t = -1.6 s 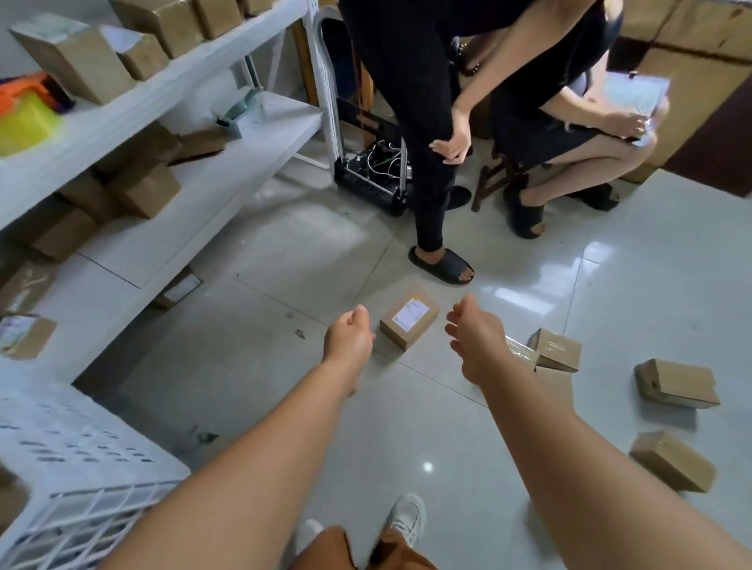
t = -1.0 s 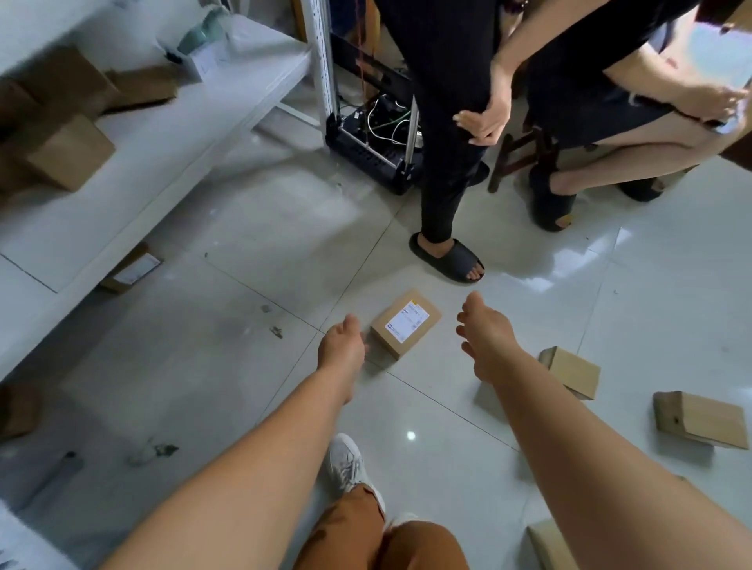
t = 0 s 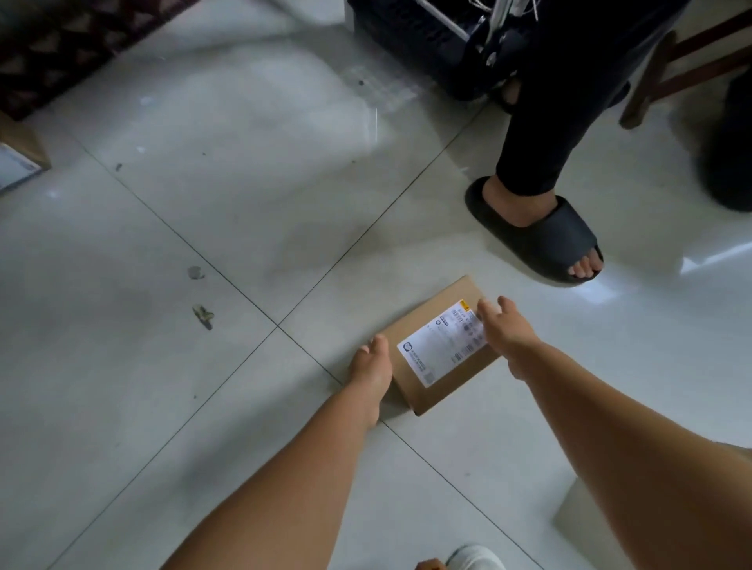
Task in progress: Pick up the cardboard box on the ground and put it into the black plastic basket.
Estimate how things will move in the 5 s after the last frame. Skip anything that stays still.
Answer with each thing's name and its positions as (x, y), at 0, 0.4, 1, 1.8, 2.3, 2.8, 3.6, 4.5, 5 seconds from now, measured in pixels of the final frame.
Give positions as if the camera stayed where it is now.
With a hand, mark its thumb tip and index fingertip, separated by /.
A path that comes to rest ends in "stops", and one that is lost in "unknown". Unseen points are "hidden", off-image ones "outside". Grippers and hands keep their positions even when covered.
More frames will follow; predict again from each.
left hand: (379, 335)/(380, 351) (350, 314)/(373, 334) unknown
right hand: (483, 300)/(497, 301) (492, 280)/(485, 291) unknown

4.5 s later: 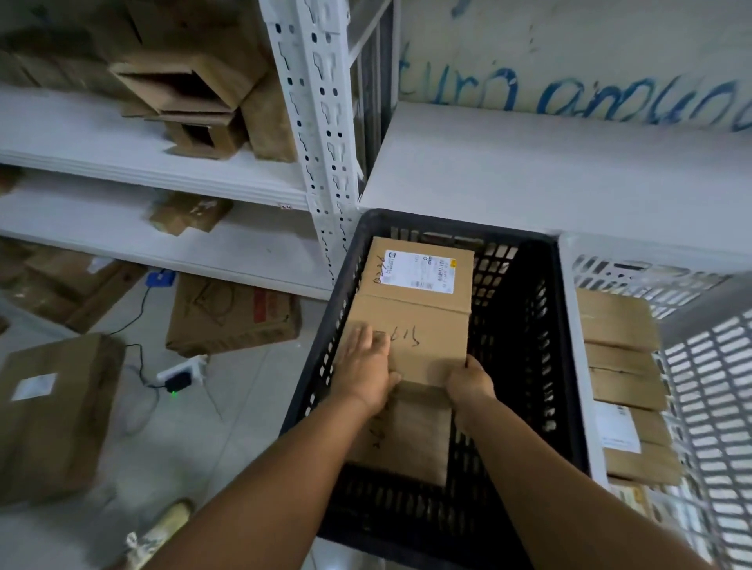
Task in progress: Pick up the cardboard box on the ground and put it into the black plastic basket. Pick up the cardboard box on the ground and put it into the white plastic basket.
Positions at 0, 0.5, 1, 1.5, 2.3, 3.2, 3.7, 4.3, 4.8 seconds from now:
left hand: (398, 367)/(385, 324) (460, 341)/(438, 313) outside unknown
right hand: (453, 366)/(453, 354) (516, 360)/(508, 356) outside unknown

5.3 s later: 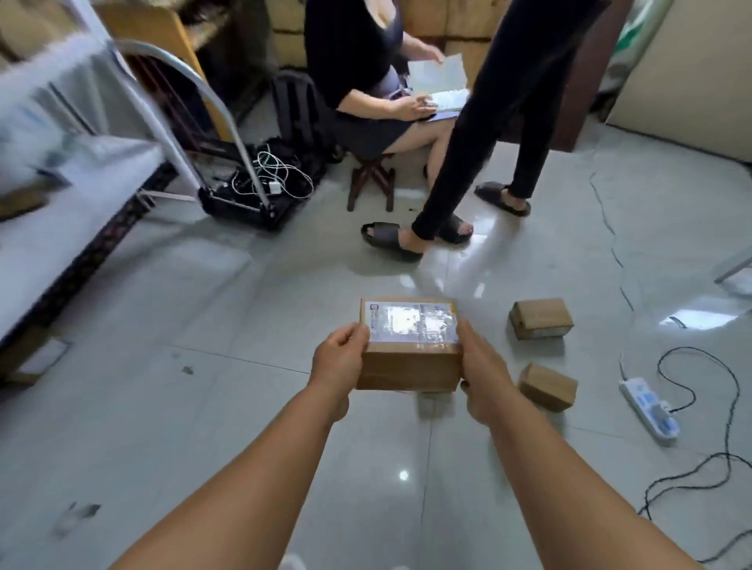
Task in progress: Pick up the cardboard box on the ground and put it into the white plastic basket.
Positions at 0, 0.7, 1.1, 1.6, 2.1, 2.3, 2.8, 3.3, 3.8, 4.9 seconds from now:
small taped cardboard box with label: (409, 343) outside outside hidden outside outside outside outside outside hidden
left hand: (362, 321)/(368, 323) outside unknown
right hand: (460, 320)/(452, 326) (14, 415)/(23, 407) outside unknown

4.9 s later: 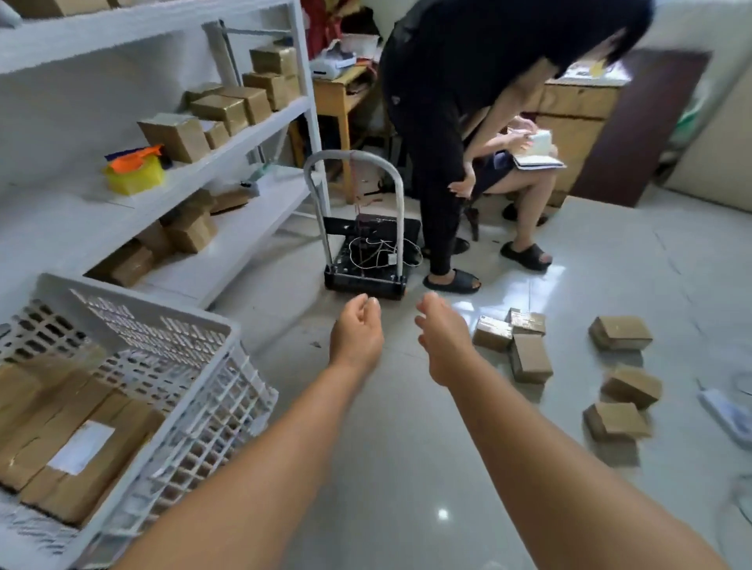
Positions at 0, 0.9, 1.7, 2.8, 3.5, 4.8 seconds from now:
small taped cardboard box with label: (617, 421) (617, 421) (617, 421) (617, 417) (645, 323) (514, 206)
left hand: (374, 298)/(369, 309) (667, 321)/(683, 335) (660, 314)/(668, 323) (596, 394)/(602, 406) (615, 302)/(623, 313) (491, 207)/(473, 206)
right hand: (427, 304)/(410, 313) (751, 350)/(722, 349) (748, 341)/(730, 349) (639, 405)/(640, 410) (681, 322)/(668, 326) (544, 192)/(528, 189)

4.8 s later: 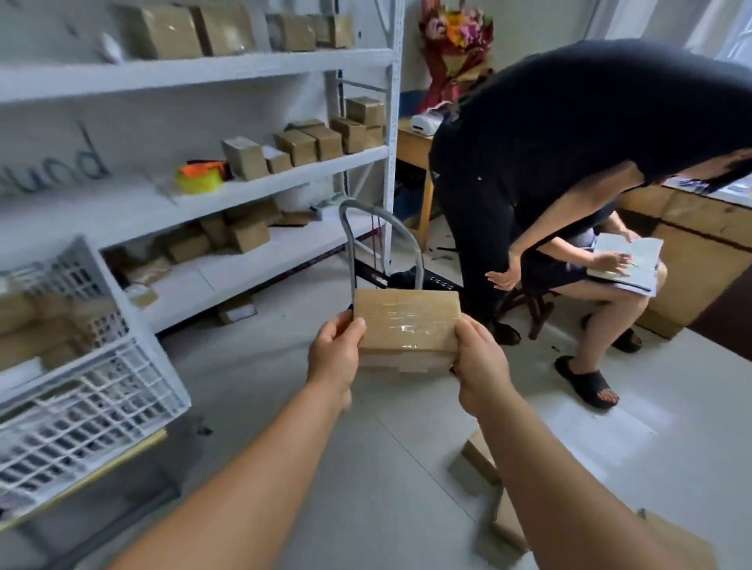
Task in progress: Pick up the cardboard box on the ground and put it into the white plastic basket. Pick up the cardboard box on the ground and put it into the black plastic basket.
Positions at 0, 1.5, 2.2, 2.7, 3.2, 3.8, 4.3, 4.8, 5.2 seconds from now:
small taped cardboard box with label: (407, 328) outside (26, 342) (5, 347) (10, 348) (10, 348) (10, 348) hidden hidden
left hand: (362, 319)/(357, 310) outside outside outside outside (32, 294)/(49, 290) (221, 356)/(231, 365) (440, 465)/(446, 467) (530, 470)/(528, 463)
right hand: (454, 324)/(449, 313) outside (29, 323)/(13, 317) (5, 325)/outside (4, 299)/(13, 293) (87, 305)/(99, 295) (263, 377)/(255, 376) (506, 522)/(495, 509) (590, 562)/(587, 566)

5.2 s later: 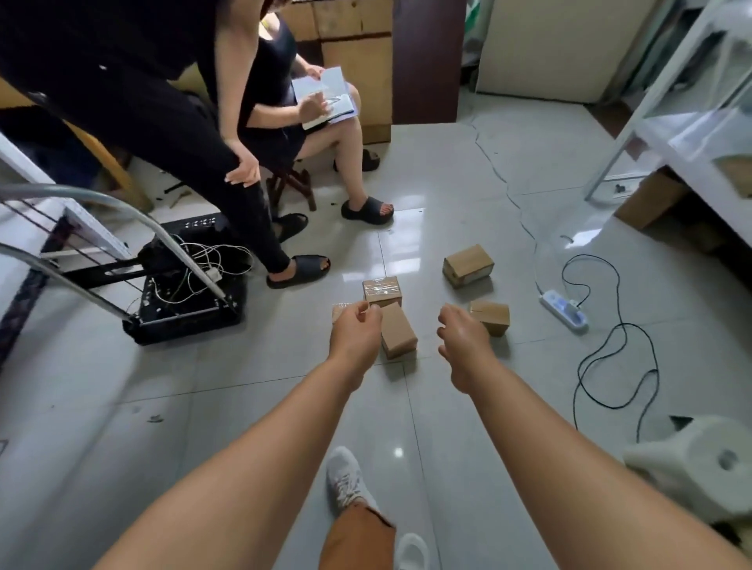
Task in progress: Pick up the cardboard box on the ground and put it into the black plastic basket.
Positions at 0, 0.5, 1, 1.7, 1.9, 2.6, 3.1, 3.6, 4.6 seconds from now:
cardboard box marked 2616: (397, 330) (397, 330) (397, 330) (396, 326) (401, 320) (391, 247) (315, 213) (126, 274) hidden
left hand: (372, 303)/(369, 299) (377, 247)/(379, 256) (388, 270)/(384, 271) (393, 308)/(381, 302) (392, 298)/(385, 298) (355, 220)/(361, 240) (269, 219)/(263, 212) (34, 314)/(33, 310) unknown
right hand: (442, 320)/(442, 324) (435, 266)/(427, 274) (429, 289)/(421, 297) (419, 327)/(411, 335) (426, 323)/(420, 330) (436, 230)/(424, 249) (358, 195)/(349, 202) (197, 216)/(183, 232) unknown

